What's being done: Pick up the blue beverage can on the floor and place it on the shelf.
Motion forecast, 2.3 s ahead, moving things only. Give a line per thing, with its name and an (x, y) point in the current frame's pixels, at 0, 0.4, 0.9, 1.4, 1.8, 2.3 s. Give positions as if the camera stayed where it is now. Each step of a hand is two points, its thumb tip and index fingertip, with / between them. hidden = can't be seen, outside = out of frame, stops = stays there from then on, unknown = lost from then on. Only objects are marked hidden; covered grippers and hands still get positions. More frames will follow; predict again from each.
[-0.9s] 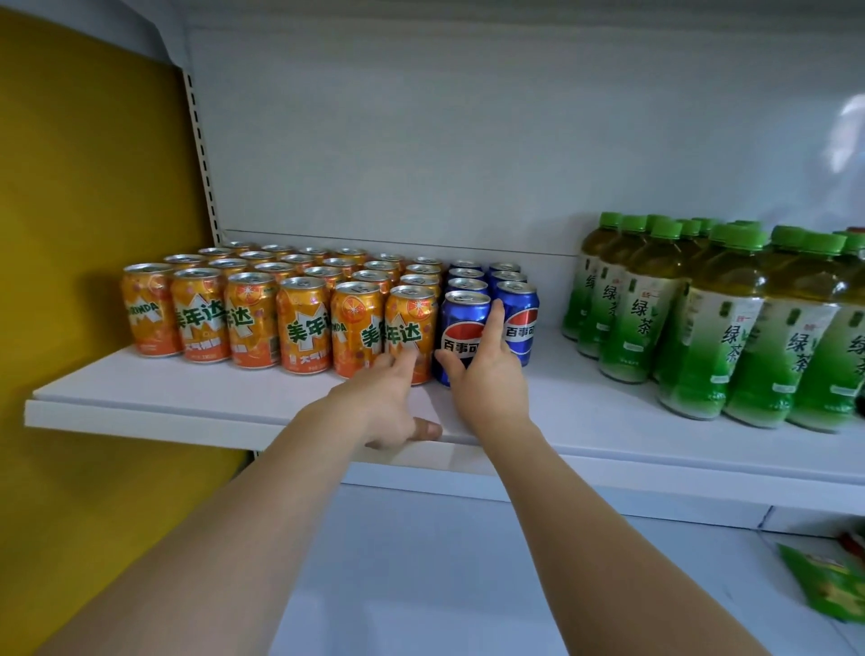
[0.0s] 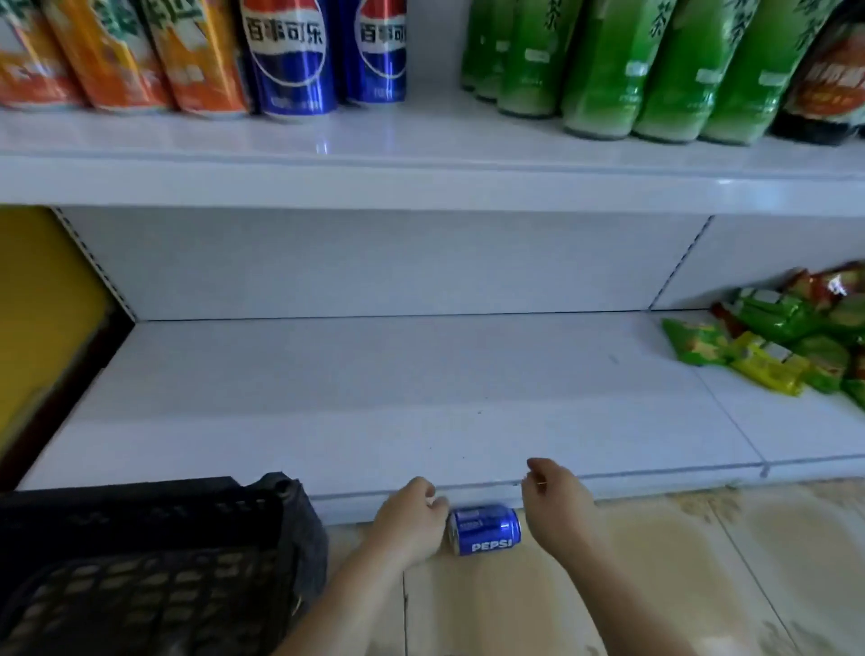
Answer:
blue Pepsi can: (485, 529) (486, 527) (475, 498) (404, 172) outside outside
left hand: (442, 491)/(438, 497) (478, 555)/(473, 516) (500, 540)/(471, 493) (439, 276)/(413, 189) (336, 141)/(306, 53) (323, 145)/(299, 59)
right hand: (532, 474)/(530, 456) (490, 546)/(502, 531) (456, 505)/(487, 467) (394, 235)/(440, 123) outside (326, 21)/outside

